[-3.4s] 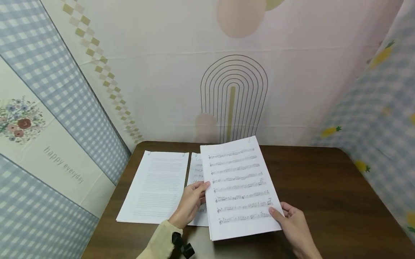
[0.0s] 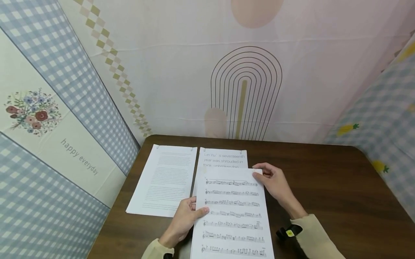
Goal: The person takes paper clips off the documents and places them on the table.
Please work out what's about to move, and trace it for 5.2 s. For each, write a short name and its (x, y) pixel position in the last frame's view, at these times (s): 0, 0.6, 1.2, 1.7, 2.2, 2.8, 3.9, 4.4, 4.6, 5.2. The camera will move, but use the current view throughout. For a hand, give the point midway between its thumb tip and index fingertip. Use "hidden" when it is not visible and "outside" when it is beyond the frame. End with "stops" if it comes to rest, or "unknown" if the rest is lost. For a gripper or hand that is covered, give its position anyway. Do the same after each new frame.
sheet music stack: (233, 218) (236, 218) (239, 221) stops
yellow paper clip: (255, 172) (258, 173) (263, 175) (274, 172) (302, 176) (309, 180) (310, 181) stops
yellow paper clip: (206, 170) (210, 171) (214, 172) stops
left hand: (212, 205) (215, 205) (219, 207) stops
right hand: (254, 171) (255, 172) (261, 174) (274, 170) (301, 175) (308, 180) (311, 180) (312, 180) (308, 178) (270, 166)

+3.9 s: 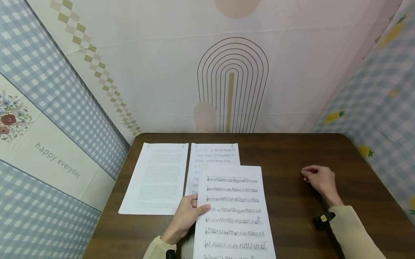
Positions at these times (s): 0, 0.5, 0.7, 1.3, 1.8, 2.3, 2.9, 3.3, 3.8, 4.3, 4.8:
sheet music stack: (233, 215) (234, 215) (234, 215) (234, 217) (236, 221) (237, 223) (238, 224) (238, 224) (241, 224) (242, 225) (242, 230)
yellow paper clip: (207, 168) (207, 167) (207, 168) (207, 169) (209, 172) (213, 173) (213, 174) (214, 174) (217, 174) (218, 173) (223, 170)
left hand: (213, 202) (213, 202) (213, 202) (213, 204) (216, 209) (217, 211) (218, 212) (219, 212) (221, 212) (222, 213) (223, 218)
right hand: (303, 171) (305, 170) (301, 168) (261, 159) (227, 169) (215, 175) (214, 176) (214, 176) (217, 175) (218, 175) (224, 170)

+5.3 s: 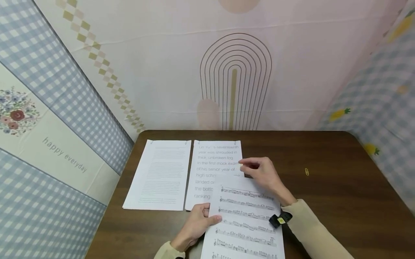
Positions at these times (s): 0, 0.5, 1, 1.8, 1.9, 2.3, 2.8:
sheet music stack: (245, 227) (246, 226) (249, 227) (251, 225) (251, 223) (254, 216) (259, 208)
yellow paper clip: (241, 165) (267, 164) (292, 164) (311, 168) stops
left hand: (225, 214) (226, 214) (229, 214) (230, 211) (230, 210) (233, 204) (236, 194)
right hand: (241, 166) (268, 164) (293, 164) (312, 166) stops

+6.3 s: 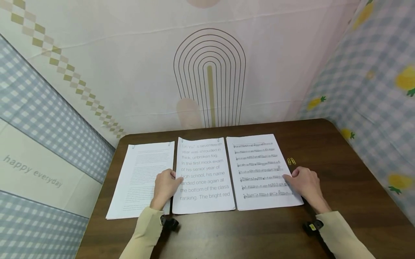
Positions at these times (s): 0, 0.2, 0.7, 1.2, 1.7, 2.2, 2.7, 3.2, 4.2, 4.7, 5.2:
large-print text document: (203, 173) (202, 173) (202, 171) (201, 175) (208, 194) (211, 201) (212, 203) (216, 202) stops
green paper clip: (219, 140) (219, 140) (219, 139) (220, 133) (234, 148) (237, 153) (238, 154) (241, 154) (256, 149) (280, 152) (297, 155)
left hand: (181, 179) (180, 176) (179, 176) (178, 184) (184, 198) (186, 204) (187, 209) (190, 208) stops
right hand: (291, 179) (291, 178) (287, 173) (257, 160) (240, 147) (237, 154) (237, 155) (241, 153) (257, 148) (282, 149) (298, 153)

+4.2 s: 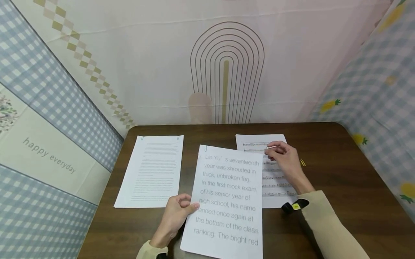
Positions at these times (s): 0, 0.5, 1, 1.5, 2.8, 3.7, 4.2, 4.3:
large-print text document: (226, 200) (226, 201) (226, 201) (226, 200) (227, 201) (229, 207) stops
green paper clip: (267, 149) (292, 153) (309, 157) (313, 162) hidden (312, 164) stops
left hand: (200, 204) (200, 204) (200, 204) (201, 204) (202, 205) (203, 209) stops
right hand: (267, 148) (293, 151) (309, 156) (313, 160) (305, 151) (223, 152) (212, 155) (212, 155)

